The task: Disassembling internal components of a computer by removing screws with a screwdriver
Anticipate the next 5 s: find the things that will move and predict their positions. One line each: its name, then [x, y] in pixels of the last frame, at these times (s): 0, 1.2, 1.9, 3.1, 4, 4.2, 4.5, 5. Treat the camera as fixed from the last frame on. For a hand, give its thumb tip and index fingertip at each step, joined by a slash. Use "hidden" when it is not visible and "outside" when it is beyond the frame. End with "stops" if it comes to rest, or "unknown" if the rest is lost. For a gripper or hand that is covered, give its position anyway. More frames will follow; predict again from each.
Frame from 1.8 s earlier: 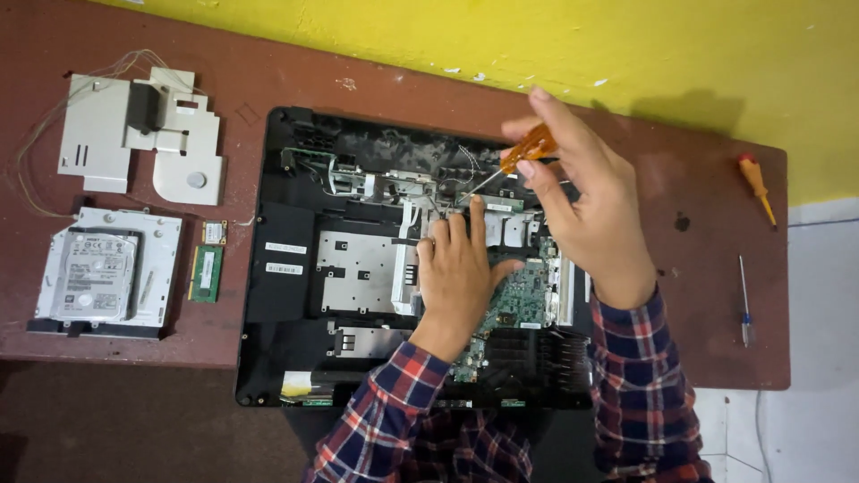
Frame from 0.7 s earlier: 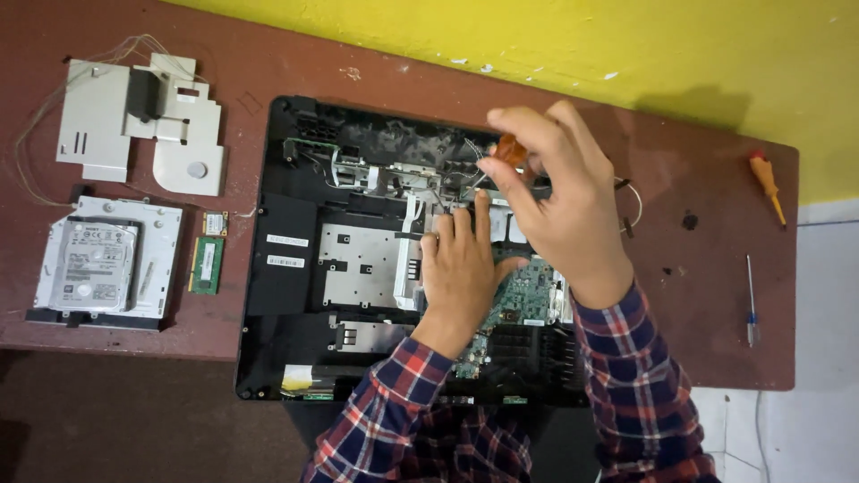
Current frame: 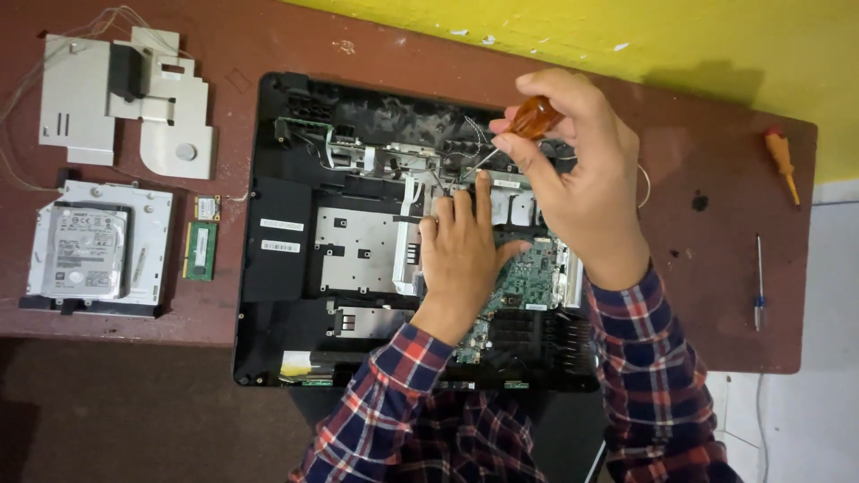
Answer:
screwdriver with translucent orange handle: [518, 130] [523, 146] [536, 141] [522, 136] [612, 165] [586, 148] [574, 139] [564, 136]
right hand: [500, 132]/[524, 86] [510, 153]/[518, 110] [516, 143]/[552, 104] [493, 138]/[522, 103] [608, 165]/[665, 122] [582, 148]/[631, 101] [570, 137]/[621, 89] [549, 140]/[598, 79]

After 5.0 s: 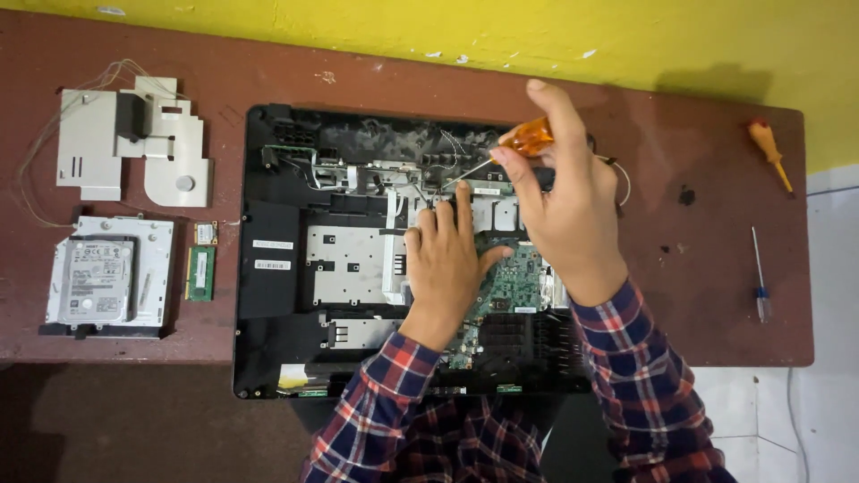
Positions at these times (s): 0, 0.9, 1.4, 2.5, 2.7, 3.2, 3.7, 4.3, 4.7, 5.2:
screwdriver with translucent orange handle: [510, 145] [476, 147] [467, 137] [446, 188] [437, 196] [490, 142] [478, 145] [471, 146] [478, 152] [468, 145]
left hand: [512, 251]/[458, 183] [514, 254]/[456, 186] [515, 251]/[456, 185] [509, 258]/[463, 209] [504, 261]/[464, 218] [510, 258]/[458, 191] stops
right hand: [499, 150]/[532, 91] [457, 155]/[479, 106] [446, 142]/[474, 100] [424, 193]/[431, 157] [420, 195]/[423, 166] [477, 151]/[493, 77] [469, 163]/[459, 102] [453, 159]/[449, 113] [473, 152]/[457, 112] [446, 149]/[446, 103]

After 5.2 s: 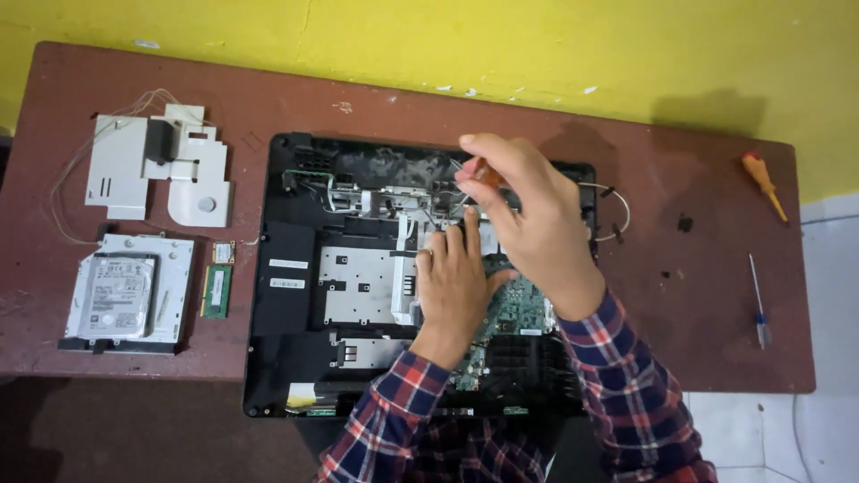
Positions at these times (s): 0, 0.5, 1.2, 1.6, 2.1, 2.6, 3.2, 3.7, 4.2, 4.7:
screwdriver with translucent orange handle: [482, 176] [656, 252] [777, 335] [775, 331] [766, 332] [771, 333] [774, 333] [770, 331] [727, 323] [642, 327]
left hand: [515, 279]/[469, 213] [512, 281]/[472, 215] [662, 318]/[660, 307] [651, 289]/[665, 273] [662, 282]/[664, 277] [663, 280]/[698, 255] [642, 284]/[663, 274] [617, 259]/[617, 257] [492, 304]/[496, 300] [493, 330]/[479, 332]
right hand: [460, 178]/[463, 138] [654, 260]/[738, 244] [805, 367]/[796, 381] [809, 357]/[812, 376] [800, 354]/[810, 374] [799, 358]/[803, 377] [801, 357]/[804, 378] [800, 354]/[826, 381] [774, 351]/[778, 355] [720, 339]/[737, 312]

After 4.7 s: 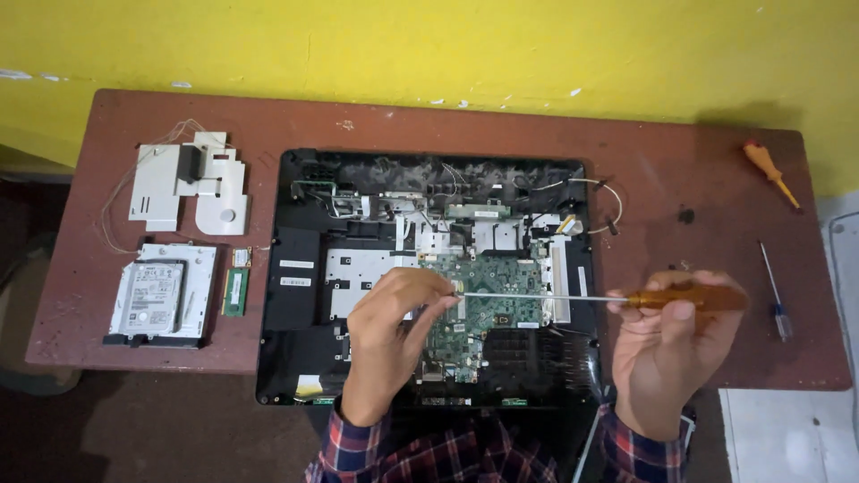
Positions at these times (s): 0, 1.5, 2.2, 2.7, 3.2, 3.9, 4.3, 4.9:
screwdriver with translucent orange handle: [611, 299] [591, 308] [616, 277] [684, 148] [642, 126] [588, 124] [581, 123] [575, 122]
small screw: [456, 294] [444, 305] [487, 270] [516, 177] [524, 175] [530, 191] [526, 193] [523, 192]
left hand: [458, 301]/[441, 300] [442, 307]/[438, 314] [499, 327]/[426, 289] [503, 268]/[484, 205] stops
right hand: [681, 304]/[700, 279] [645, 310]/[662, 285] [690, 280]/[697, 263] [739, 131]/[767, 101] [660, 109]/[690, 82] [576, 120]/[595, 87] [568, 123]/[587, 85] [560, 123]/[579, 88]

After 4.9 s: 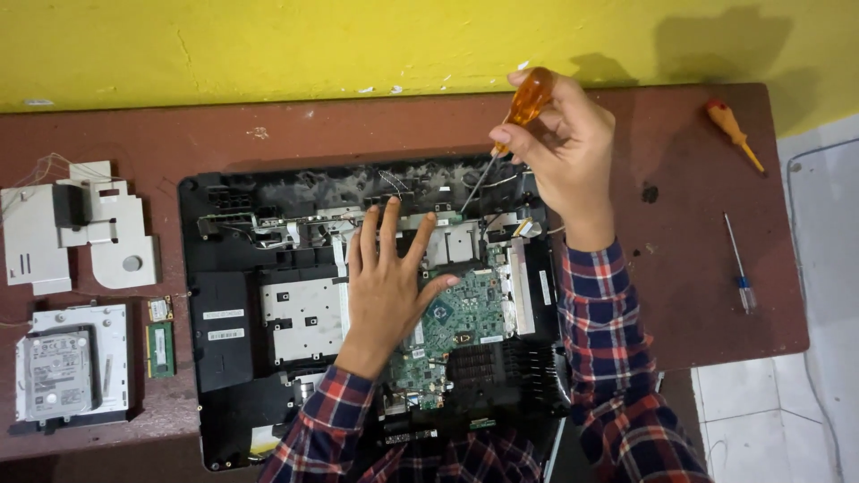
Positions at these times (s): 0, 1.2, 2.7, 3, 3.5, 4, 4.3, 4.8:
screwdriver with translucent orange handle: [513, 125] [508, 171] [505, 161] [500, 166] [504, 166] [504, 164] [506, 170] [514, 168]
right hand: [494, 127]/[513, 81] [515, 179]/[513, 108] [509, 167]/[520, 98] [483, 178]/[506, 119] [486, 180]/[506, 117] [506, 167]/[513, 96] [483, 179]/[501, 118] [487, 179]/[504, 128]

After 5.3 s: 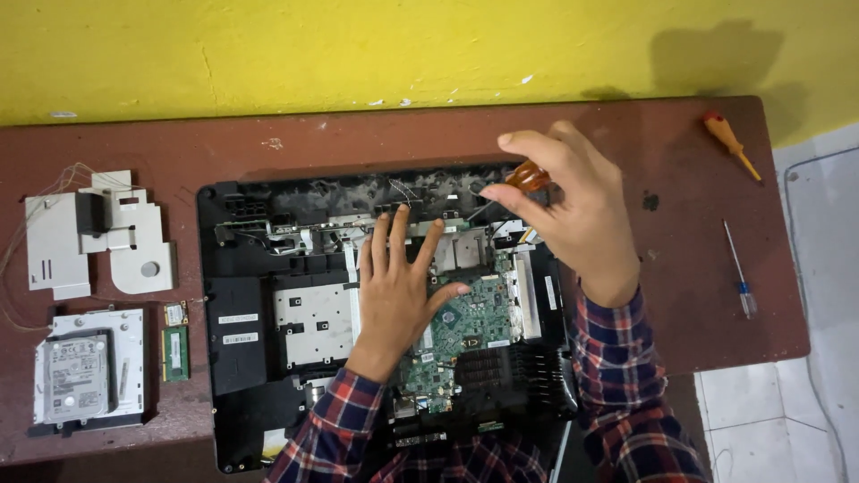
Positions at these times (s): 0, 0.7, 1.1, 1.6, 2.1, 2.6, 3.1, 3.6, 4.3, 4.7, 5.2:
right hand: [485, 190]/[506, 139] [489, 183]/[501, 132] [490, 191]/[511, 138] [493, 190]/[512, 133] [502, 191]/[510, 137] [515, 190]/[513, 141] [501, 200]/[514, 153] [506, 193]/[513, 144] [514, 171]/[523, 122] [507, 183]/[519, 132] [494, 196]/[491, 150]

